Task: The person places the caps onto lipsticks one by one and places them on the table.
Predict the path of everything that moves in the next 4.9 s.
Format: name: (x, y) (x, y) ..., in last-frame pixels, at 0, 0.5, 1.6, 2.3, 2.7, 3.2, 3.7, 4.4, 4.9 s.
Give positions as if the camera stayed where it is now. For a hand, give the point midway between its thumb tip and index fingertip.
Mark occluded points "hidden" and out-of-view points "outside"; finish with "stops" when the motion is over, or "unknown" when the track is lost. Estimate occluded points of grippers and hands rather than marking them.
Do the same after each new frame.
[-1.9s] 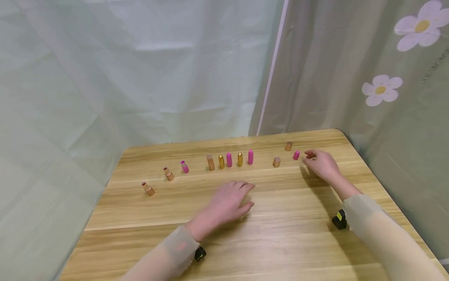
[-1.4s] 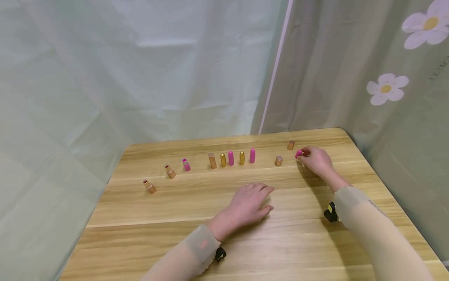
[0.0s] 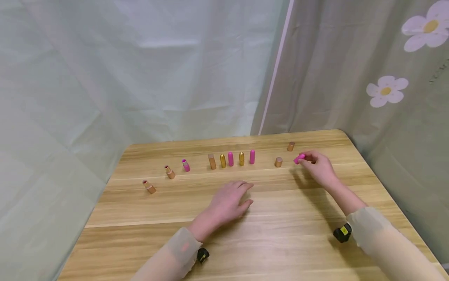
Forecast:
pink lipstick cap: (300, 158) (285, 168) (281, 176) stops
pink lipstick tube: (186, 166) (186, 166) (186, 166) (186, 166) (189, 166) (190, 165) (193, 165) (205, 174) (214, 181)
left hand: (246, 193) (231, 190) (181, 161) (183, 167) (181, 168) (184, 169) (186, 168) (198, 178) (205, 183)
right hand: (293, 157) (277, 168) (274, 175) stops

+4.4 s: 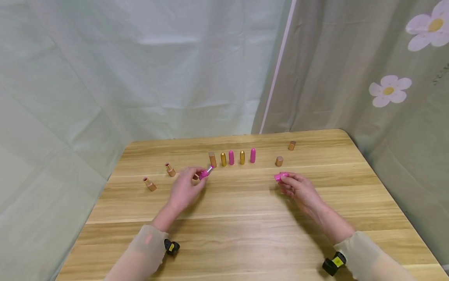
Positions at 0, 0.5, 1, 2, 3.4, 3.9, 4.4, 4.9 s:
pink lipstick cap: (281, 176) (280, 177) (265, 178) (251, 181) (249, 182) (239, 180) (209, 169) (202, 162)
pink lipstick tube: (206, 173) (214, 179) (231, 180) (238, 182) (238, 186) (234, 184) (209, 174) (203, 167)
left hand: (198, 176) (205, 182) (222, 182) (232, 184) (234, 186) (228, 186) (203, 175) (195, 168)
right hand: (274, 177) (272, 176) (258, 177) (245, 180) (243, 182) (240, 181) (253, 179) (264, 181)

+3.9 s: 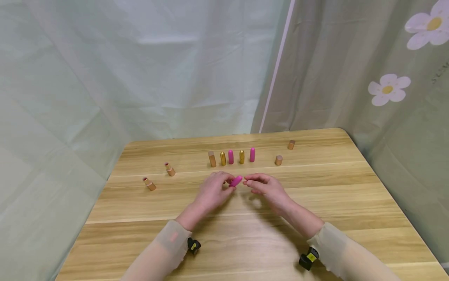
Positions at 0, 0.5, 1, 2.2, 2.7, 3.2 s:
pink lipstick cap: (239, 180) (209, 168) (202, 162) stops
pink lipstick tube: (234, 183) (209, 173) (202, 166) stops
left hand: (227, 185) (203, 175) (195, 167) (191, 165) (199, 179) (223, 190)
right hand: (239, 180) (253, 178) (263, 180) (271, 181) (284, 173) (290, 162)

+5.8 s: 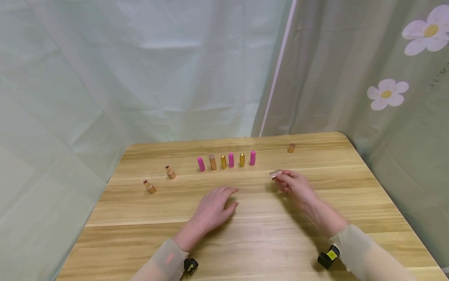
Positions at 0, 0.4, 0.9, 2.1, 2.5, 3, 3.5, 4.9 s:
rose-gold lipstick cap: (276, 174) (276, 179) (276, 178) (275, 179) (275, 180) (275, 180) (274, 179) (249, 181)
rose-gold lipstick tube: (150, 187) (150, 187) (150, 187) (150, 187) (149, 187) (163, 187) (190, 183) (235, 182)
left hand: (231, 197) (218, 197) (169, 182) (141, 190) (143, 192) (156, 191) (180, 186) (227, 186)
right hand: (269, 174) (270, 179) (270, 179) (269, 180) (268, 180) (268, 180) (267, 180) (242, 181)

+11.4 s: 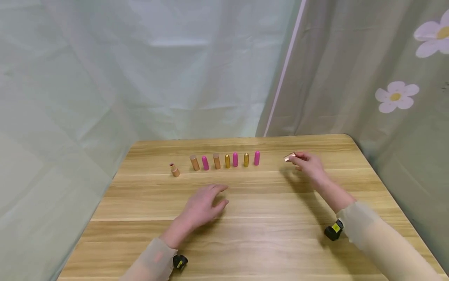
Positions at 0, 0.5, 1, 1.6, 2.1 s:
rose-gold lipstick cap: (290, 157) (285, 169) (285, 172) stops
left hand: (221, 195) (190, 188) (162, 177) (166, 172) (166, 174)
right hand: (283, 157) (278, 170) (279, 172) (278, 174) (277, 175)

